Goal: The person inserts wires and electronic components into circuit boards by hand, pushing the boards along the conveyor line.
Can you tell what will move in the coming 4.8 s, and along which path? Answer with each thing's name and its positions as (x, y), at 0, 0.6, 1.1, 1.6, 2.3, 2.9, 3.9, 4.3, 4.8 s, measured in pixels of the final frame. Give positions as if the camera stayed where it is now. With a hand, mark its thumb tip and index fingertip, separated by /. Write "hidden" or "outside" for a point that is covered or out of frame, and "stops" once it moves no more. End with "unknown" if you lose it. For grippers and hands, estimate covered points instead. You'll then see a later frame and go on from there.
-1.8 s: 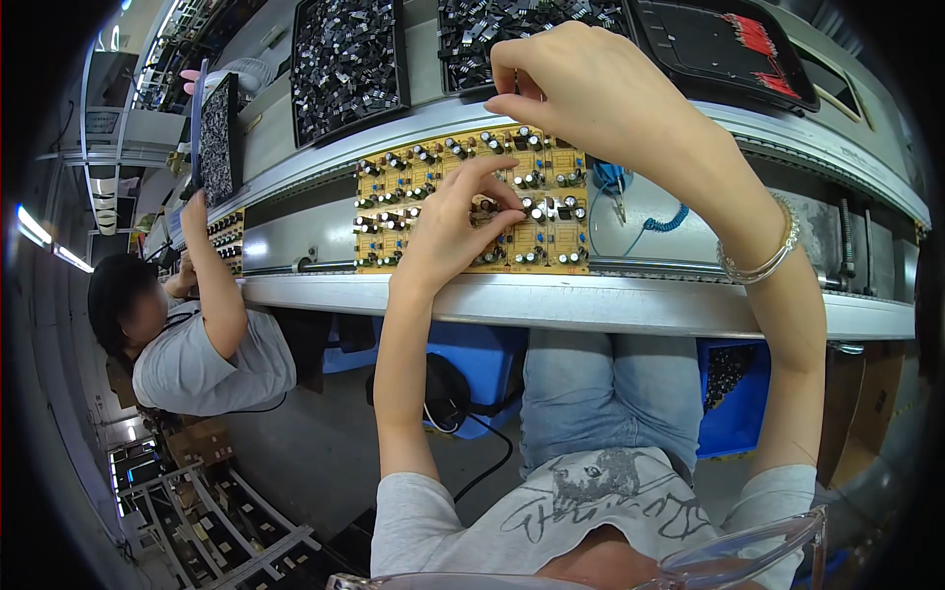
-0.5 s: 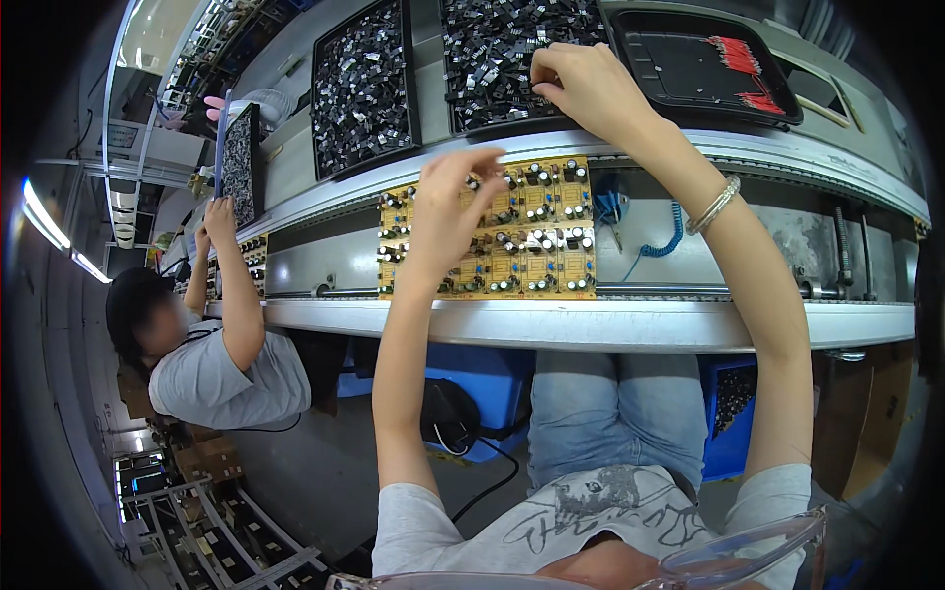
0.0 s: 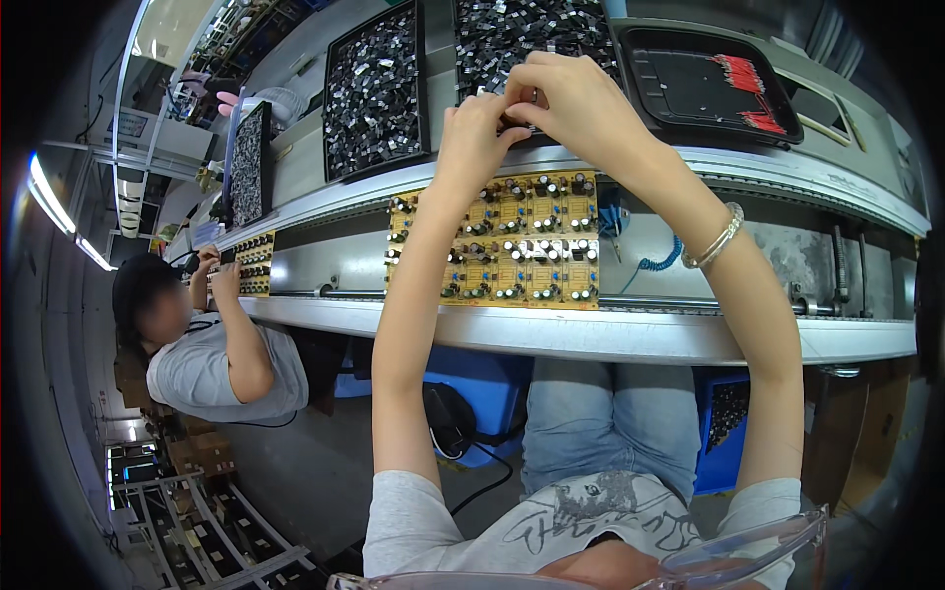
small black component: (509, 106) (511, 176) (515, 184) hidden hidden hidden hidden hidden hidden
small black component: (526, 128) (491, 126) (472, 162) (481, 186) (496, 187) (501, 188) hidden hidden hidden
small black component: hidden hidden hidden hidden hidden hidden hidden (515, 91) (502, 76)
left hand: (524, 130)/(513, 113) (481, 134)/(476, 121) (466, 170)/(469, 158) (473, 188)/(473, 177) (488, 193)/(484, 188) (494, 195)/(488, 189) (482, 170)/(479, 169) (476, 130)/(475, 124) (497, 115)/(493, 108)
right hand: (514, 106)/(519, 97) (517, 177)/(519, 169) (520, 182)/(523, 176) (506, 170)/(512, 156) (506, 125)/(512, 116) (532, 97)/(538, 87) (529, 126)/(527, 121) (517, 92)/(523, 85) (504, 78)/(511, 73)

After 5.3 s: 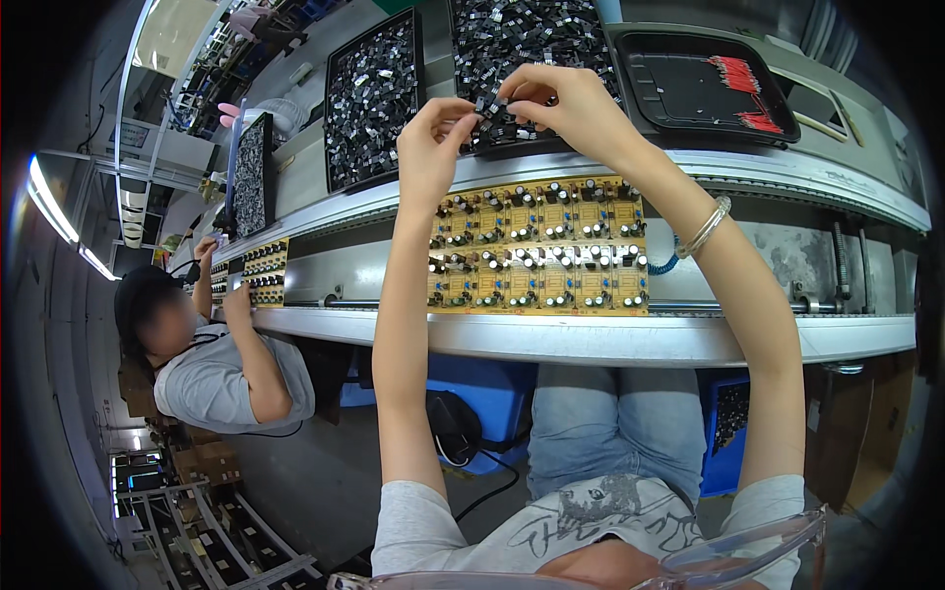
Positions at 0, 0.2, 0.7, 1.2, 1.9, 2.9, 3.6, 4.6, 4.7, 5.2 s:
small black component: (503, 103) (498, 124) (488, 141) (482, 154) (478, 139) (511, 199) (563, 250) (566, 198) (571, 203) (552, 226)
small black component: (478, 114) (465, 128) (480, 194) (484, 199) (488, 198) (489, 197) (490, 197) hidden hidden hidden
left hand: (471, 114)/(471, 107) (455, 133)/(456, 123) (477, 202)/(475, 188) (482, 204)/(488, 172) (484, 203)/(488, 157) (495, 204)/(494, 150) (490, 186)/(492, 149) (482, 158)/(487, 146) (493, 139)/(502, 127) (521, 113)/(522, 99)
right hand: (511, 104)/(505, 94) (509, 127)/(493, 116) (495, 145)/(492, 137) (485, 149)/(489, 146) (481, 138)/(485, 132) (524, 200)/(518, 190) (580, 250)/(580, 241) (573, 195)/(554, 183) (579, 199)/(565, 189) (566, 230)/(552, 215)

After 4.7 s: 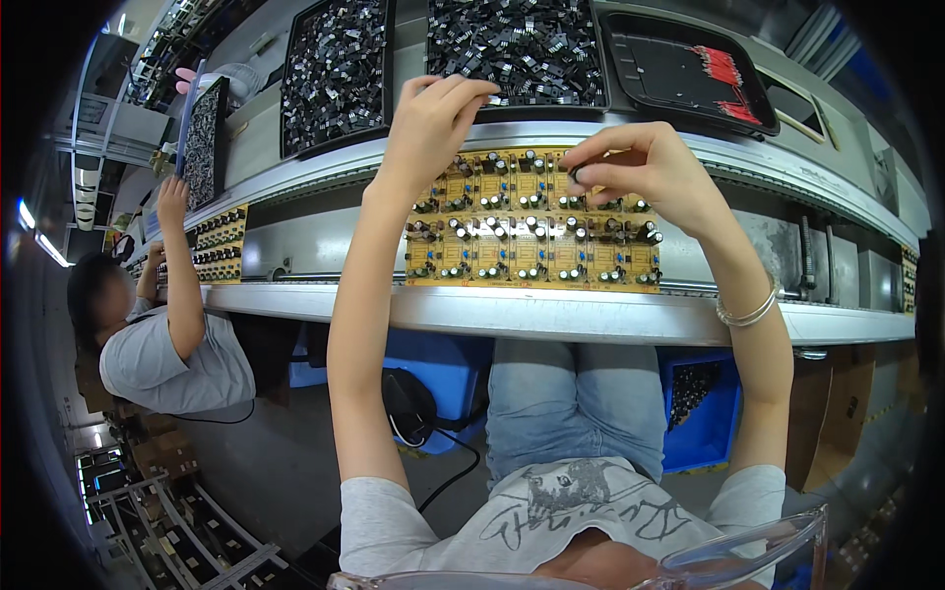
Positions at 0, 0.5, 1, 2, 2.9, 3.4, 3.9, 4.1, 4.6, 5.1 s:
small black component: (573, 174) (547, 196) (553, 228) (543, 223) hidden hidden hidden hidden hidden hidden
small black component: hidden hidden hidden hidden (461, 158) (463, 162) (472, 161) (474, 160) (483, 158) (486, 159)
small black component: hidden hidden hidden hidden (512, 77) (555, 103) (590, 127) (592, 130) (594, 137) (578, 170)
left hand: (480, 102)/(490, 91) (508, 79)/(511, 66) (509, 78)/(506, 69) (504, 75)/(495, 67) (459, 169)/(462, 150) (457, 162)/(457, 157) (470, 161)/(470, 134) (472, 161)/(477, 125) (478, 158)/(490, 109) (478, 160)/(489, 110)
right hand: (580, 170)/(563, 159) (562, 201)/(545, 186) (564, 229)/(564, 218) (551, 213)/(561, 195) (511, 75)/(518, 68) (559, 90)/(551, 90) (600, 123)/(585, 113) (603, 126)/(587, 113) (605, 137)/(587, 121) (581, 163)/(577, 166)

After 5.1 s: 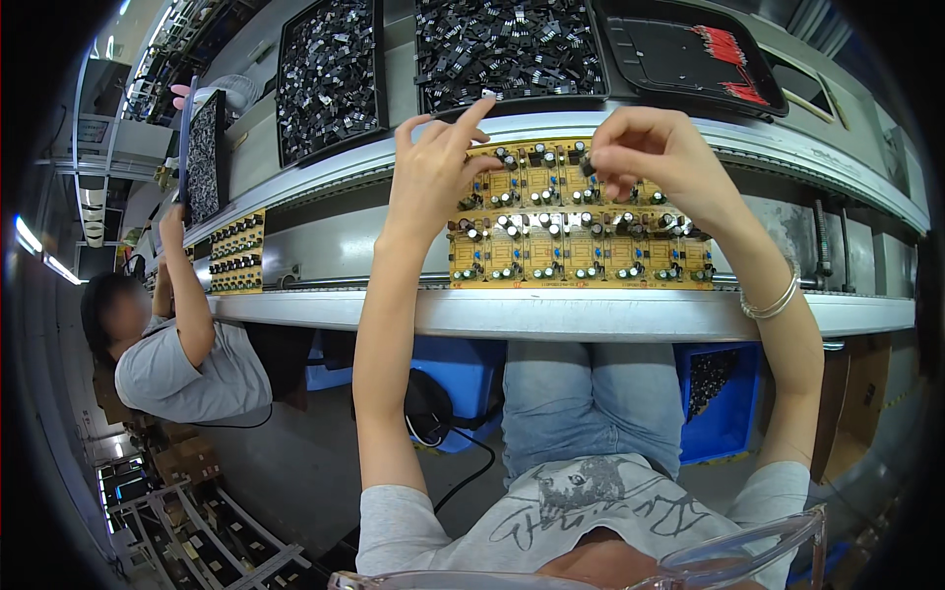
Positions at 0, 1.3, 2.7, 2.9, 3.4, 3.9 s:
small black component: (589, 164) (561, 223) (586, 226) (590, 228) (589, 223) hidden
small black component: hidden hidden (538, 84) (535, 109) (498, 137) (483, 126)
left hand: (487, 157)/(494, 105) (514, 77)/(508, 73) (535, 97)/(539, 72) (530, 122)/(539, 99) (502, 152)/(503, 130) (487, 139)/(480, 126)
right hand: (593, 156)/(589, 159) (569, 220)/(576, 217) (599, 218)/(607, 218) (603, 223)/(611, 220) (601, 217)/(604, 196) (587, 88)/(586, 76)

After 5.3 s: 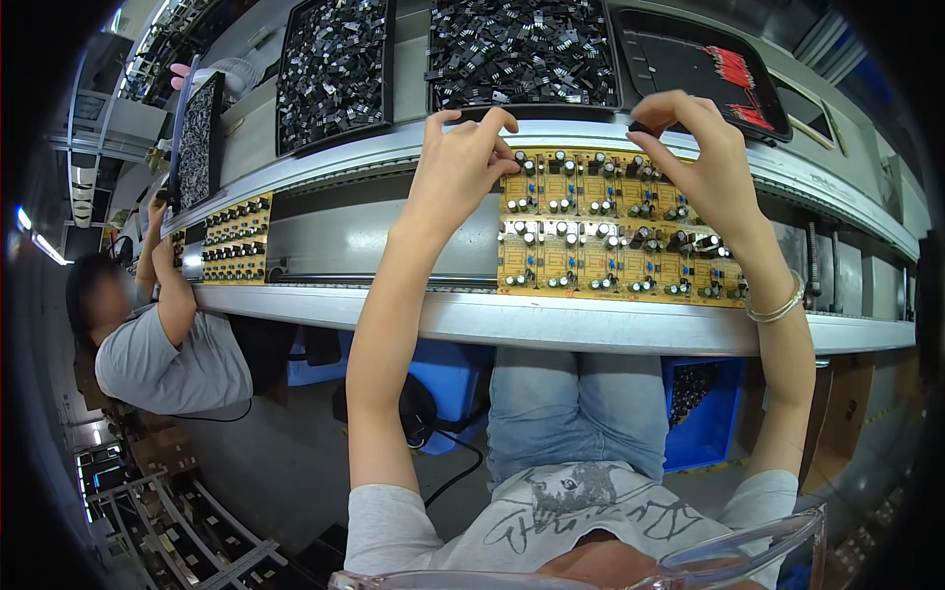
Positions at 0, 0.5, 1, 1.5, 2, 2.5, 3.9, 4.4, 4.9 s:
small black component: (638, 128) (567, 195) (573, 220) (568, 234) (577, 231) hidden hidden hidden hidden
small black component: hidden hidden hidden hidden (532, 67) (531, 219) (557, 227) hidden hidden
small black component: hidden hidden hidden hidden hidden hidden hidden (547, 69) (540, 144)
left hand: (513, 163)/(512, 135) (493, 96)/(494, 81) (515, 73)/(514, 66) (512, 70)/(511, 66) (530, 73)/(531, 71) (523, 228)/(526, 212) (551, 237)/(573, 203) (553, 75)/(544, 59) (533, 139)/(532, 128)
right hand: (635, 139)/(641, 126) (576, 206)/(567, 195) (578, 224)/(580, 217) (579, 233)/(588, 227) (577, 204)/(591, 191) (599, 143)/(610, 142) (606, 143)/(616, 145) (626, 128)/(636, 124) (645, 111)/(653, 110)

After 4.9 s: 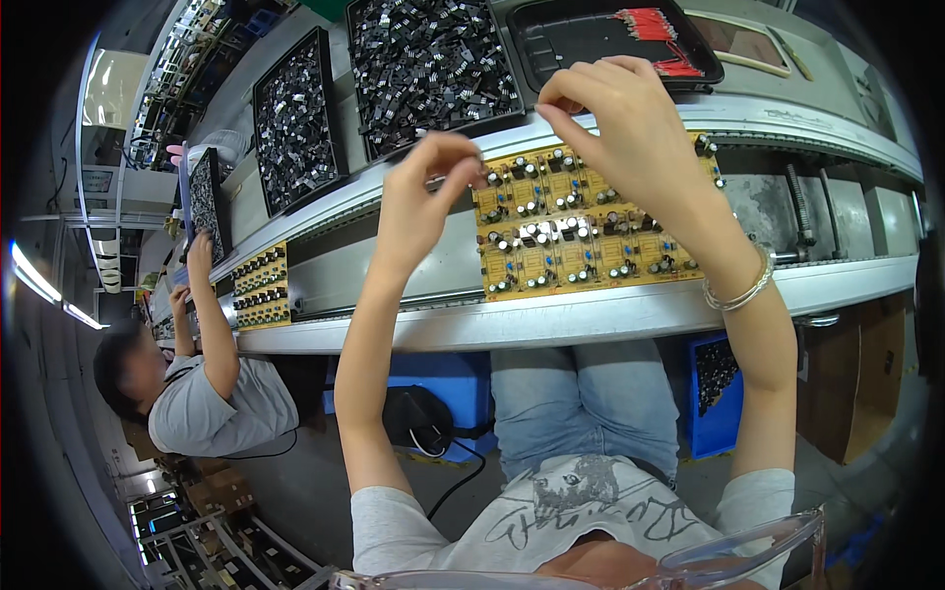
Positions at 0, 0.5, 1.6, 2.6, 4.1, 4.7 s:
small black component: (478, 164) (494, 243) (507, 239) hidden hidden hidden
bunch of short red wires: hidden hidden hidden hidden (632, 45) (596, 152)
short red wire: hidden hidden hidden (725, 57) (669, 168) hidden
left hand: (470, 161)/(468, 151) (490, 254)/(489, 244) (501, 240)/(514, 206) (625, 73)/(622, 64) (620, 56)/(613, 47) (600, 168)/(593, 159)
right hand: (552, 108)/(561, 104) (548, 118)/(558, 118) (552, 119)/(563, 116) (730, 56)/(734, 51) (676, 159)/(674, 159) (608, 155)/(601, 149)

